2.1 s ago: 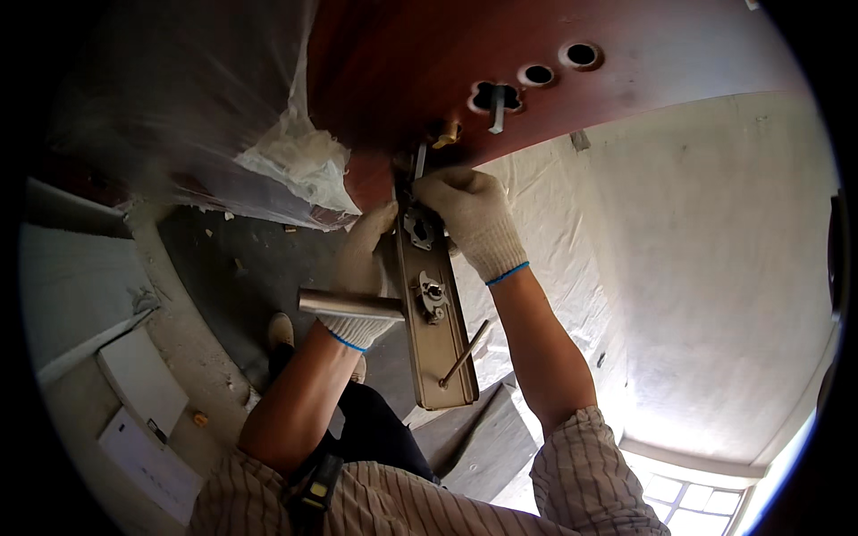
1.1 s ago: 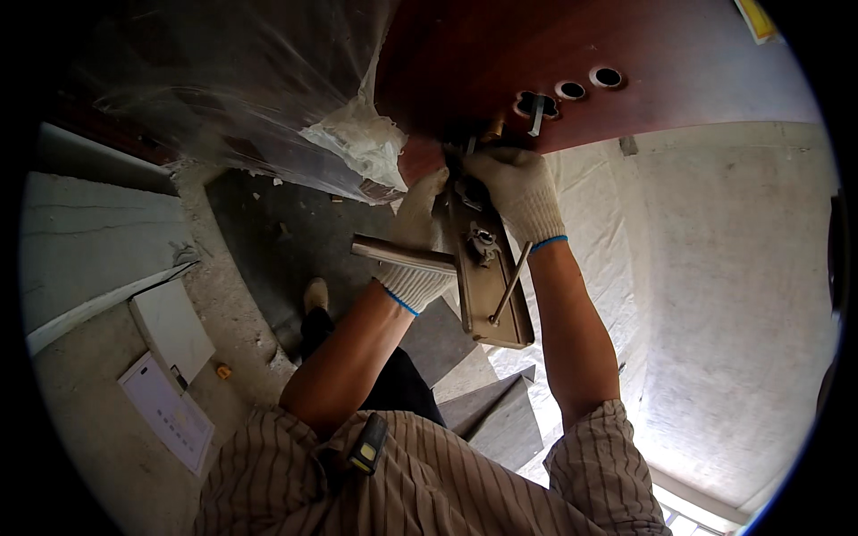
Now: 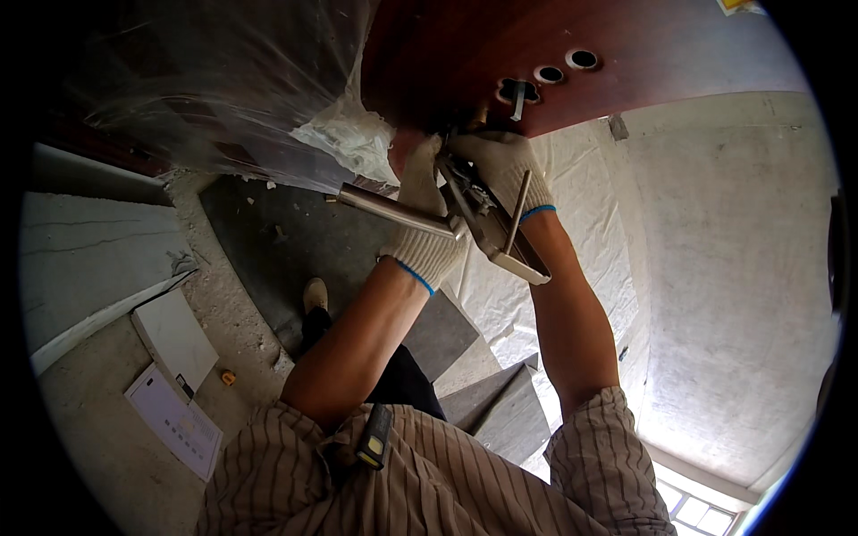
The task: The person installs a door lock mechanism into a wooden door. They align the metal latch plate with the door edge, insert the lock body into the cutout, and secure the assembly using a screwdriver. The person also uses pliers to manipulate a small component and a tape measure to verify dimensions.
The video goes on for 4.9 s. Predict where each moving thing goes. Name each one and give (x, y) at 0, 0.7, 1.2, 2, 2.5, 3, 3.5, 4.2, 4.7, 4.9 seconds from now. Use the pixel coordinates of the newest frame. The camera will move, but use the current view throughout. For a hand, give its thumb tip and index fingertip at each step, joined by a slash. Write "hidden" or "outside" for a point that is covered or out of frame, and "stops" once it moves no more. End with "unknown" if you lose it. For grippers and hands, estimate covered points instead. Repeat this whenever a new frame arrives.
metal lever handle with backplate: (483, 214) (446, 195) (426, 190) (475, 220) (498, 210) (483, 175) (447, 109) (438, 112) (385, 195) (362, 220)
red-brown wooden door: (422, 70) (422, 70) (422, 70) (422, 70) (422, 70) (422, 70) (427, 7) outside (394, 5) outside
long metal screw: (517, 212) (451, 168) (418, 175) (500, 228) (549, 219) (509, 152) (452, 54) (438, 51) (360, 146) (332, 183)
left hand: (434, 138)/(462, 130) (474, 188)/(466, 155) (412, 138)/(451, 142) (440, 133)/(472, 131) (434, 131)/(459, 127) (428, 114)/(470, 124) (422, 100)/(462, 119) (466, 92)/(460, 107) (375, 139)/(430, 162) (361, 162)/(420, 180)
right hand: (447, 152)/(455, 145) (455, 157)/(453, 140) (497, 142)/(480, 141) (471, 144)/(446, 142) (472, 123)/(456, 131) (504, 137)/(487, 144) (596, 69)/(585, 45) (603, 75)/(561, 54) (526, 75)/(492, 63) (522, 80)/(480, 75)

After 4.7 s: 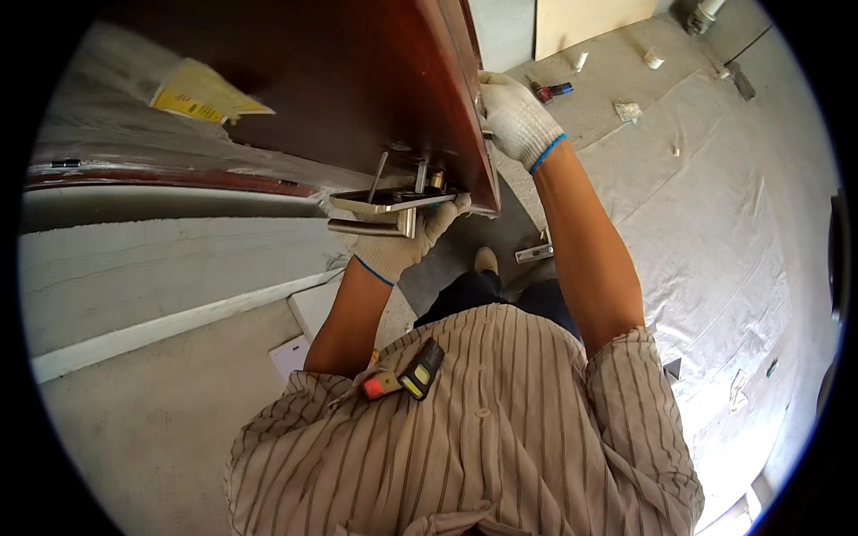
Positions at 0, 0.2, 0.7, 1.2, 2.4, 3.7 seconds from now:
metal lever handle with backplate: (405, 205) (389, 224) (384, 241) (374, 261) (378, 245) (382, 218)
red-brown wooden door: (342, 94) (323, 103) (280, 135) (277, 147) (276, 139) (347, 90)
long metal screw: (378, 177) (362, 204) (358, 237) (338, 265) (350, 246) (373, 202)
left hand: (387, 170)/(442, 173) (382, 187)/(437, 189) (377, 190)/(431, 179) (369, 201)/(419, 190) (379, 192)/(434, 186) (379, 176)/(414, 163)
right hand: (455, 87)/(443, 85) (441, 97)/(431, 102) (435, 104)/(423, 117) (436, 103)/(424, 118) (439, 105)/(426, 116) (448, 226)/(421, 185)

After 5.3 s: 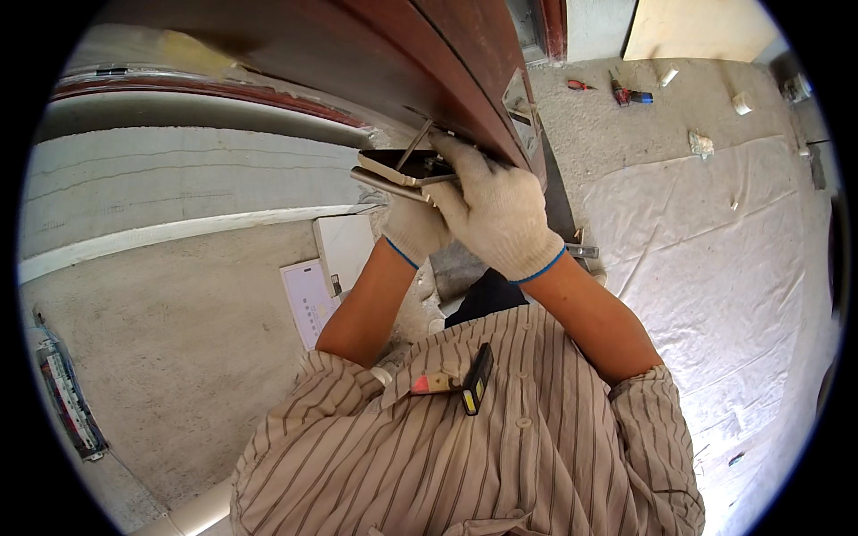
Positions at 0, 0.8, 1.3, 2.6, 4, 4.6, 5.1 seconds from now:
metal lever handle with backplate: (409, 169) (419, 161) (417, 157) (415, 166) (416, 159) stops
long metal screw: (414, 143) (425, 137) (425, 133) (423, 137) (417, 138) (410, 161) (408, 154)
left hand: (412, 150)/(458, 138) (377, 194)/(356, 180) (410, 175)/(388, 161) (371, 135)/(401, 108) (408, 182)/(420, 127) (416, 179)/(386, 121) (398, 168)/(383, 120)
right hand: (438, 184)/(443, 141) (448, 175)/(452, 137) (442, 173)/(451, 139) (438, 179)/(452, 148) (443, 169)/(452, 143) stops

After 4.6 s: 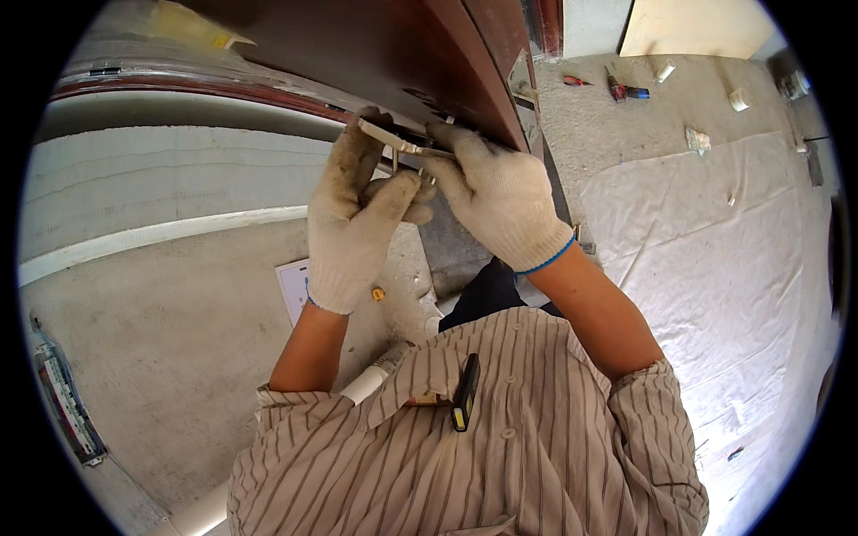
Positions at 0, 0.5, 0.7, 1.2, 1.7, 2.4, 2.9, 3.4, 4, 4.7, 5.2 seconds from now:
metal lever handle with backplate: (406, 147) (403, 151) (402, 148) (401, 146) (402, 152) (404, 148) (409, 145) (435, 142) (423, 155) (415, 170) (417, 173)
red-brown wooden door: (382, 56) (382, 56) (382, 56) (382, 56) (382, 56) (382, 56) (382, 56) (382, 56) (351, 42) (351, 57) (370, 67)
long metal screw: (395, 158) (393, 151) (393, 151) (391, 137) (389, 152) (391, 149) (388, 142) (383, 131) (365, 159) (356, 176) (358, 179)
left hand: (402, 177)/(371, 117) (381, 166)/(368, 117) (386, 178)/(369, 132) (395, 170)/(371, 128) (400, 201)/(409, 185) (409, 166)/(431, 146) (412, 159)/(428, 142) (409, 154)/(430, 142) (398, 164)/(419, 149) (389, 170)/(411, 151) (392, 177)/(411, 152)
right hand: (436, 163)/(442, 135) (434, 167)/(440, 137) (435, 166)/(442, 137) (438, 165)/(441, 136) (429, 167)/(440, 136) (443, 165)/(443, 132) (462, 172)/(452, 135) (551, 45)/(535, 18) (505, 82)/(481, 32) (496, 94)/(480, 40) (515, 136)/(519, 97)

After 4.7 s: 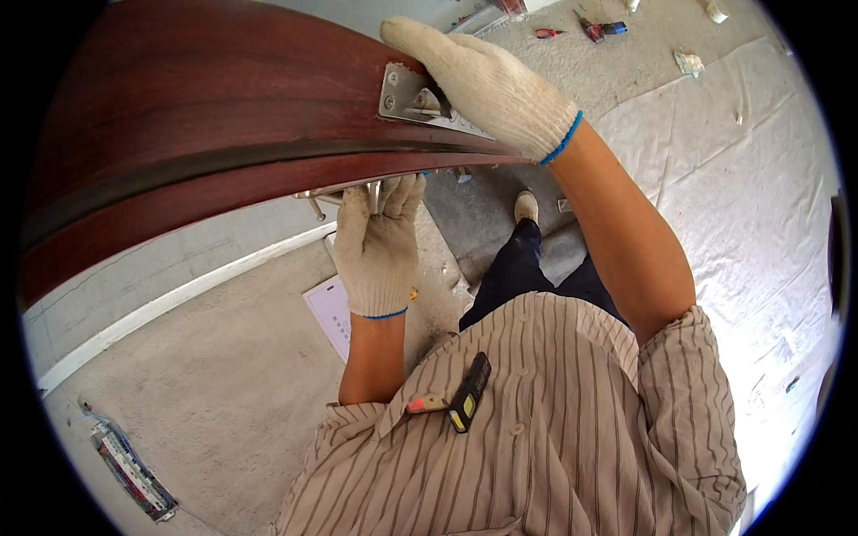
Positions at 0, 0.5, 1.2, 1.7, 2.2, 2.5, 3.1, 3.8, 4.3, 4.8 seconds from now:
metal lever handle with backplate: (373, 184) (375, 186) (377, 171) (382, 159) (377, 155) (380, 144) (373, 144) (379, 138) (359, 127) (374, 120)
red-brown wooden door: (248, 114) (260, 120) (277, 95) (293, 75) (293, 75) (293, 75) (231, 75) (216, 128) (221, 143) (243, 144)
long metal screw: (316, 208) (318, 211) (314, 200) (316, 192) (307, 189) (303, 170) (314, 163) (359, 137) (382, 116) (398, 104)
left hand: (345, 192)/(364, 166) (348, 199)/(365, 166) (349, 185)/(365, 156) (353, 184)/(373, 160) (349, 177)/(378, 154) (356, 171)/(384, 147) (348, 170)/(373, 150) (357, 180)/(382, 144) (374, 159)/(393, 134) (389, 146)/(404, 127)
right hand: (424, 80)/(385, 32) (458, 119)/(453, 74) (484, 159)/(522, 94) (475, 186)/(480, 182) (441, 154)/(430, 169) (451, 156)/(451, 164) (467, 77)/(461, 51) (406, 118)/outside (299, 106)/outside (307, 104)/outside

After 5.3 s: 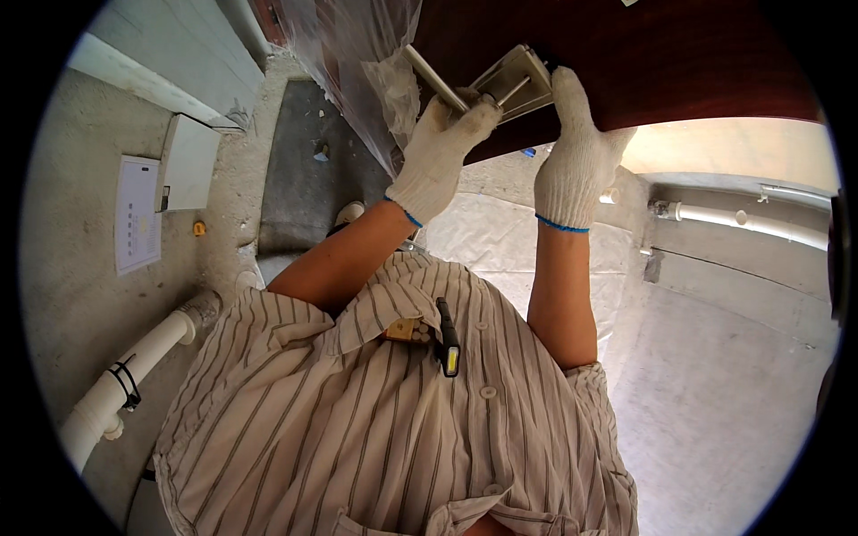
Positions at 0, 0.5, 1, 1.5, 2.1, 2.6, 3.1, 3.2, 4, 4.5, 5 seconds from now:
metal lever handle with backplate: (509, 87) (511, 87) (517, 83) (508, 82) (509, 88) (512, 89) (511, 88) (511, 85) (499, 81) (478, 65) (474, 64)
red-brown wooden door: (550, 47) (551, 47) (562, 51) (553, 46) (520, 33) (505, 27) (495, 22) (490, 21) (471, 11) outside outside
long metal screw: (512, 91) (512, 91) (507, 83) (498, 84) (506, 85) (517, 88) (519, 78) (525, 74) hidden hidden hidden
left hand: (482, 107)/(478, 99) (485, 104)/(479, 95) (488, 99)/(483, 92) (469, 105)/(477, 90) (461, 108)/(477, 97) (463, 106)/(477, 97) (463, 108)/(478, 97) (464, 107)/(478, 96) (467, 86)/(483, 84) (473, 71)/(487, 70) (478, 68)/(490, 74)
right hand: (560, 77)/(607, 80) (567, 93)/(576, 76) (573, 87)/(594, 79) (564, 85)/(599, 87) (477, 113)/(607, 106) (482, 105)/(608, 113) (511, 98)/(602, 111) (515, 90)/(596, 108) (570, 150)/(571, 132) (450, 119)/(511, 131) (452, 119)/(487, 135)

